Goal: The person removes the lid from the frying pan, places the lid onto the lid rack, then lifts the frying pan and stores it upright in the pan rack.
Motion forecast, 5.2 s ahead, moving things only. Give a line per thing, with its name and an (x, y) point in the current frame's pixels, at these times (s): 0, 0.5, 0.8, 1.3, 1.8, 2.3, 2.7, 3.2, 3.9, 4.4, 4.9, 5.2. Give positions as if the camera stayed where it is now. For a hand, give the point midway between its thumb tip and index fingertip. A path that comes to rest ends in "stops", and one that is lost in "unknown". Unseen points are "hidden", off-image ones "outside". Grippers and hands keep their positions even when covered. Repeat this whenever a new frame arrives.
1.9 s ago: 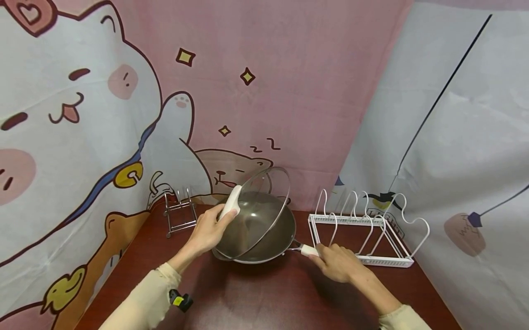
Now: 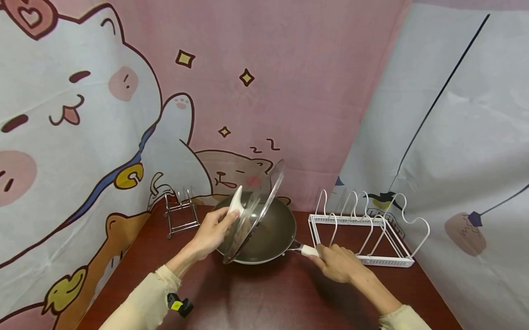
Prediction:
glass lid with white handle: (253, 210) (252, 210) (252, 210) (251, 209) (249, 207) (245, 205) (240, 204) (232, 204) (226, 206) (220, 207) (217, 208) (214, 208)
left hand: (245, 215) (243, 216) (243, 217) (242, 217) (240, 215) (237, 213) (232, 213) (225, 214) (219, 214) (215, 215) (210, 216) (208, 216)

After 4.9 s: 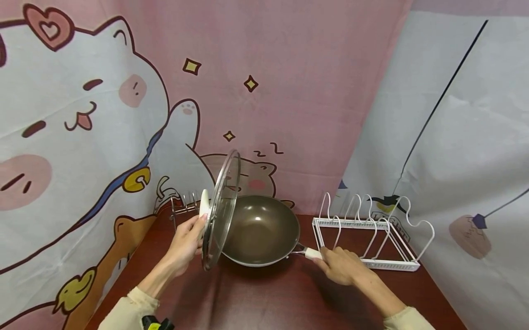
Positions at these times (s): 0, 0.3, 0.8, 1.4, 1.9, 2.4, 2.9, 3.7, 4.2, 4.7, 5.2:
glass lid with white handle: (222, 210) (219, 210) (213, 208) (204, 205) (197, 203) (189, 201) (183, 202) (174, 199) stops
left hand: (215, 218) (213, 218) (206, 217) (196, 216) (189, 215) (182, 213) (176, 213) (167, 213) stops

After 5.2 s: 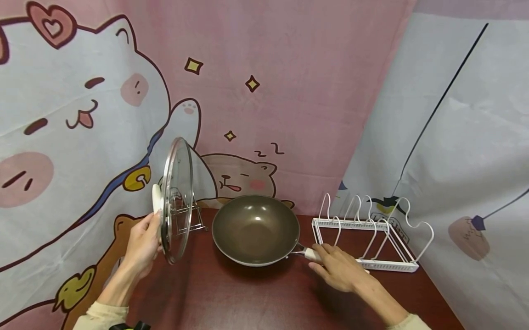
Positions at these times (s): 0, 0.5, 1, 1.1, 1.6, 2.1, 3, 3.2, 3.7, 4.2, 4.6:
glass lid with white handle: (177, 201) (177, 201) (175, 200) (175, 200) (171, 202) (167, 202) (163, 202) stops
left hand: (170, 214) (170, 214) (169, 215) (169, 215) (164, 216) (161, 216) (156, 220) stops
right hand: (316, 256) (313, 252) (310, 246) (308, 245) (301, 242) (291, 239) (264, 235) (259, 235) (246, 232) (234, 228) (225, 222)

